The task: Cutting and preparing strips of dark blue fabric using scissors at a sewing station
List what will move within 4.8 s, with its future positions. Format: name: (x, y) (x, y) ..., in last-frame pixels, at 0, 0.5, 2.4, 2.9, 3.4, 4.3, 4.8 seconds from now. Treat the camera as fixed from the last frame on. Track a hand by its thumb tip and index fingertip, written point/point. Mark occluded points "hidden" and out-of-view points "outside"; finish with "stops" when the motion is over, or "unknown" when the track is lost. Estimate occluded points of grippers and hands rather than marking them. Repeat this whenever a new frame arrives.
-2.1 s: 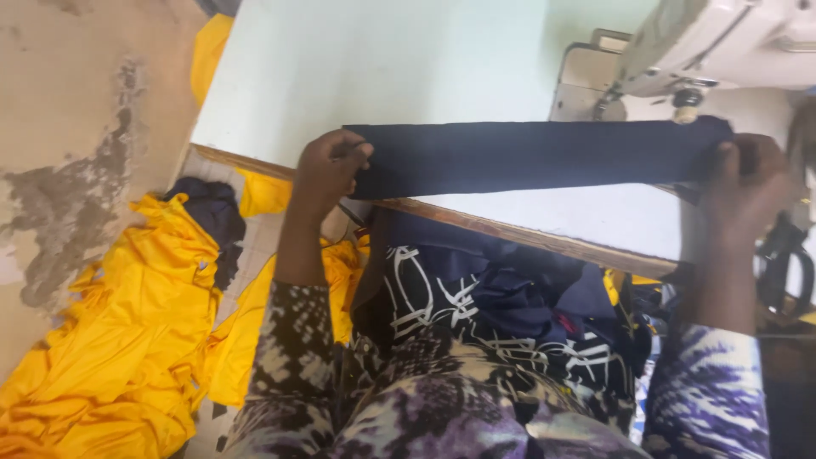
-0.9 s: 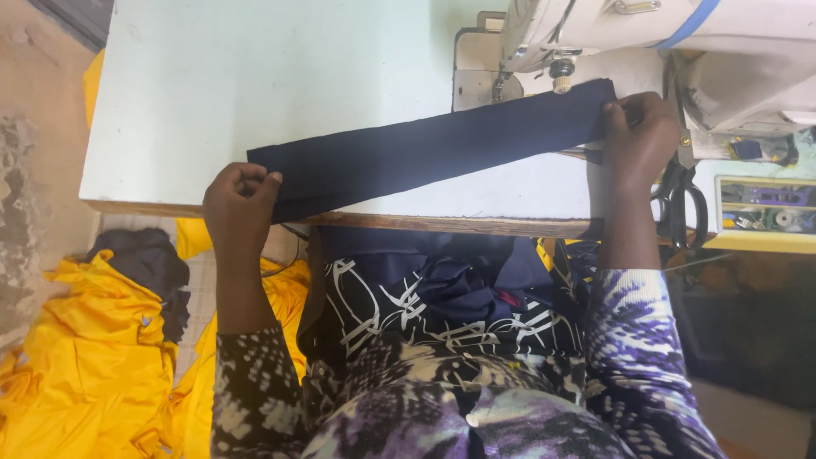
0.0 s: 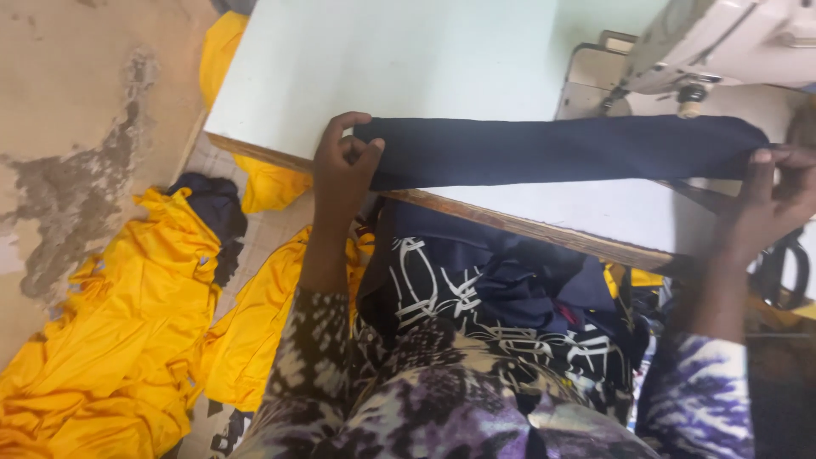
dark blue fabric strip: (561, 149) (515, 144) stops
dark blue fabric strip: hidden hidden hidden (410, 60) (455, 96) (439, 151) (453, 134)
left hand: (380, 143)/(372, 124) (614, 307)/(643, 278) unknown
right hand: (762, 156)/(766, 168) (635, 324)/(638, 272) (587, 167)/(572, 139) (389, 148)/(367, 128) (674, 242)/(681, 248) (725, 234)/(703, 190) (739, 169)/(753, 170)

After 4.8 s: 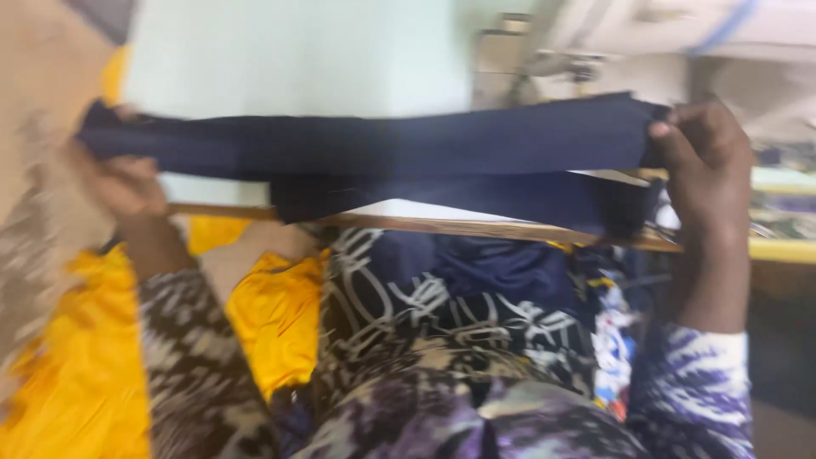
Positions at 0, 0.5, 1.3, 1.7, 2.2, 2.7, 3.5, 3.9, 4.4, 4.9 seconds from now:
black-handled scissors: (714, 143) (714, 143) (714, 143) (714, 143) (706, 161) (639, 285) (611, 325) (618, 338) (676, 205) (713, 166)
dark blue fabric strip: (344, 194) (344, 194) (344, 194) (344, 194) (344, 194) (344, 194) (344, 194) (344, 194) (344, 194) (469, 138)
dark blue fabric strip: (376, 145) (391, 174) (422, 190) (380, 195) (403, 194) (392, 191) (458, 202) (469, 207) (303, 240) (201, 261)
left hand: (73, 143)/(99, 111) (112, 122)/(123, 116) (164, 172)/(171, 200) (577, 212)/(593, 134) (574, 222)/(571, 221) (553, 203)/(521, 158) (629, 266)/(665, 191) (652, 292)/(683, 206) unknown
right hand: (657, 128)/(669, 128) (678, 183)/(688, 192) (711, 195)/(739, 185) (645, 225)/(701, 188) (701, 210)/(714, 189) (616, 319)/(628, 333) (584, 379)/(604, 376) (586, 377)/(598, 386) (669, 248)/(687, 246) (601, 153)/(622, 107)

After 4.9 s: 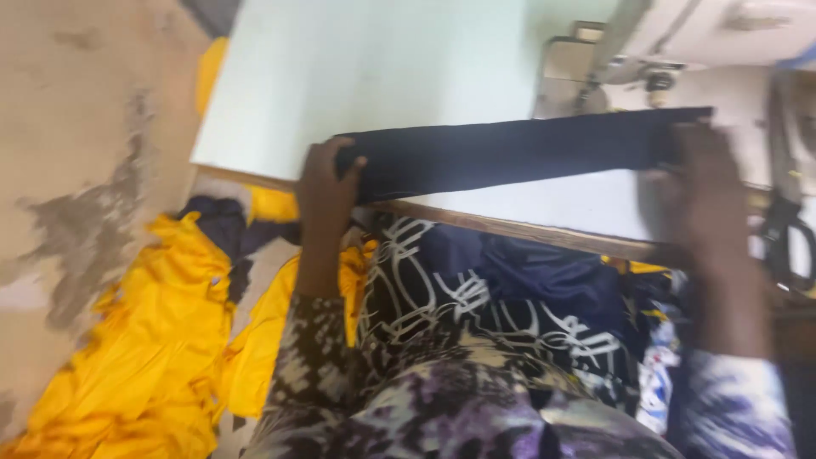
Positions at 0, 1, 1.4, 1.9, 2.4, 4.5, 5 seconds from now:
dark blue fabric strip: (523, 149) (517, 168) (518, 167) (518, 167) (518, 167) hidden hidden
dark blue fabric strip: (261, 232) (326, 195) (360, 197) (561, 280) (613, 270) (523, 181) (517, 171)
left hand: (359, 159)/(348, 144) (336, 113)/(327, 115) (383, 131)/(389, 112) (623, 269)/(670, 233) (542, 279)/(534, 254) (347, 123)/(337, 129) (353, 129)/(350, 130)
right hand: (662, 178)/(691, 133) (619, 253)/(651, 212) (626, 251)/(654, 213) (609, 282)/(606, 239) outside (744, 223)/(760, 218) unknown

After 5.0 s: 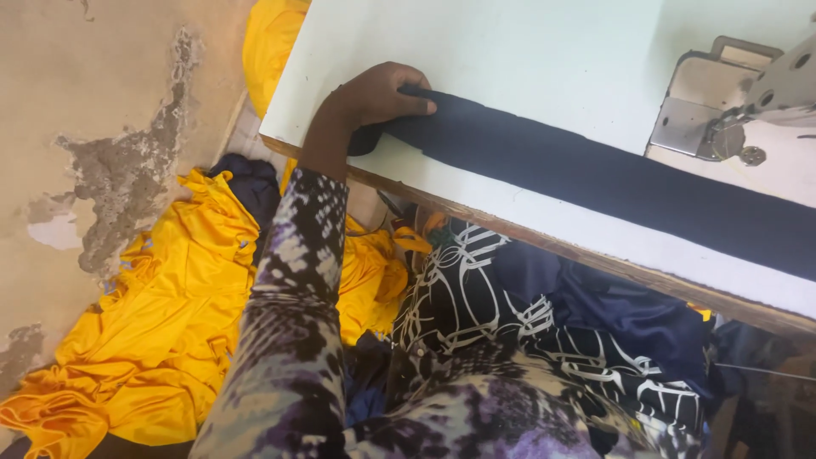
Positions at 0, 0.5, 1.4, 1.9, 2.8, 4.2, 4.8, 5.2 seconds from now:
black-handled scissors: hidden hidden (425, 182) (426, 176) outside outside stops
dark blue fabric strip: (593, 176) (585, 168) (588, 164) (589, 166) (674, 198) stops
dark blue fabric strip: hidden hidden hidden hidden hidden (733, 317) outside outside
left hand: (433, 107)/(426, 108) (429, 116)/(432, 93) (435, 122)/(434, 99) (434, 127)/(430, 100) (412, 258)/(418, 254) (479, 200)/(480, 174) outside (773, 378)/(795, 323)

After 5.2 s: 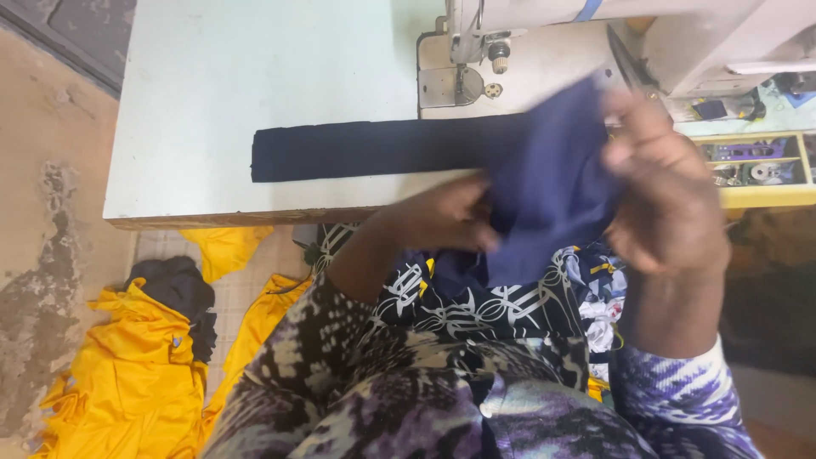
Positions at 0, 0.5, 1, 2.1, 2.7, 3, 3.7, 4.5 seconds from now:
black-handled scissors: (631, 74) (631, 74) (631, 74) (631, 74) (604, 87) (477, 132) (166, 242) (145, 204)
dark blue fabric strip: (548, 185) (426, 272) (424, 226) (391, 162) (393, 168) (423, 149) (403, 147) (407, 144)
left hand: (496, 246)/(523, 201) (325, 218)/(331, 226) (232, 281)/(260, 247) (198, 152)/(206, 148) (231, 160)/(232, 163) (236, 151)/(232, 162) (250, 141)/(245, 154) (251, 164)/(236, 160)
right hand: (602, 153)/(587, 114) (509, 306)/(465, 271) (639, 149)/(635, 154) (604, 128)/(624, 118) (656, 164)/(667, 156) (660, 236)/(637, 224) (305, 266)/(307, 312) (263, 233)/(263, 264)

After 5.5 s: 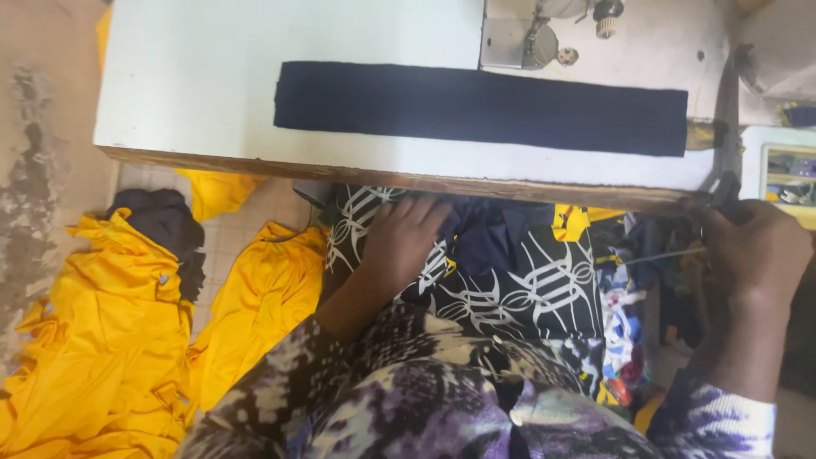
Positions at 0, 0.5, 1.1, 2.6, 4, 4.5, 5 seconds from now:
black-handled scissors: (727, 159) (736, 127) stops
dark blue fabric strip: (485, 233) (513, 249) (433, 87) (495, 93) (591, 238) (596, 241) (609, 240)
left hand: (430, 229)/(448, 204) (473, 258)/(472, 268) (305, 64)/(344, 31) (476, 161)/(448, 41) (603, 249)/(610, 232) (604, 253)/(580, 242) (624, 254)/(607, 247)
right hand: (688, 204)/(721, 224) (565, 224)/(569, 169) (618, 240)/(592, 216) (538, 222)/(473, 169) (589, 270)/(613, 228) (643, 283)/(652, 215) (640, 246)/(699, 218)

